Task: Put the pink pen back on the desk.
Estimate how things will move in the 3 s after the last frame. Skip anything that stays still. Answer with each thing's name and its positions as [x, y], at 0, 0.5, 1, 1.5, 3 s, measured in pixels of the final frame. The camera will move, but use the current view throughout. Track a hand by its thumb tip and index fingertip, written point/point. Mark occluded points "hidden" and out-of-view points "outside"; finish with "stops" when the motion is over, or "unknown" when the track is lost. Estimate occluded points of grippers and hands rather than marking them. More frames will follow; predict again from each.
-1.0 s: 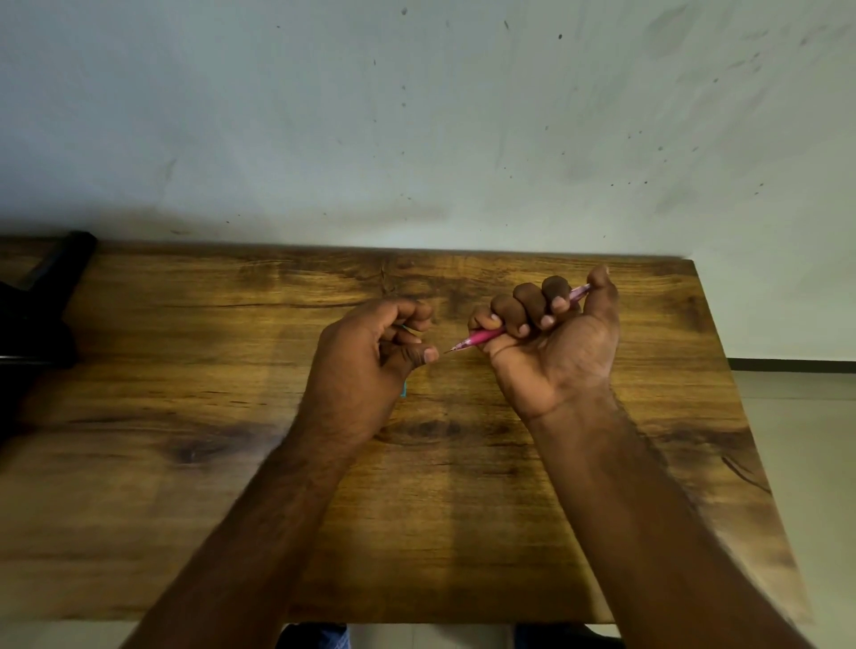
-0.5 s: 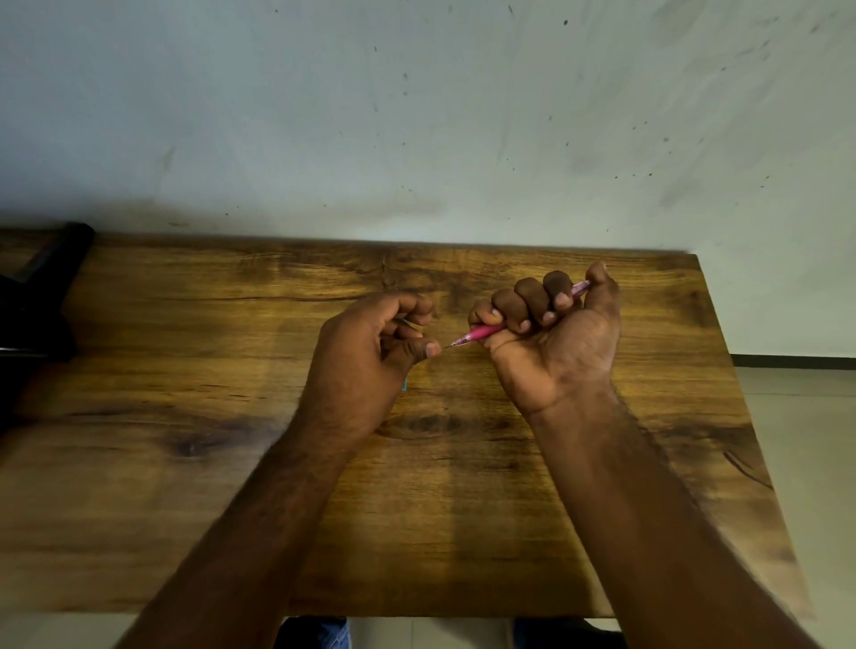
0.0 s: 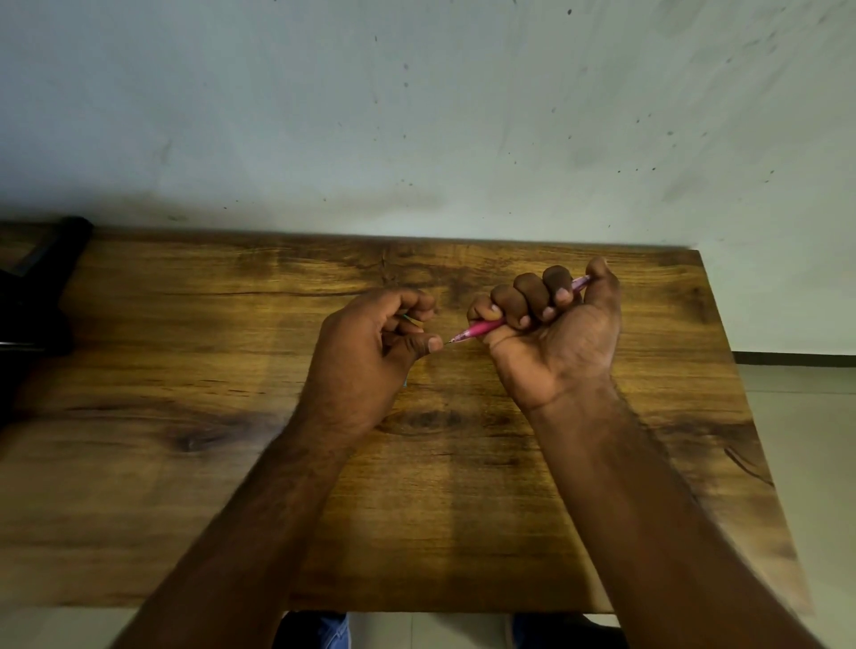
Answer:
pink pen: [522, 309] [521, 309] [497, 299] [462, 343] [461, 353]
left hand: [436, 339]/[430, 297] [436, 338]/[428, 296] [400, 317]/[409, 287] [402, 342]/[404, 311] [404, 291]/[385, 244]
right hand: [588, 256]/[561, 299] [593, 256]/[560, 299] [513, 270]/[482, 261] [459, 320]/[464, 294] [446, 290]/[477, 256]

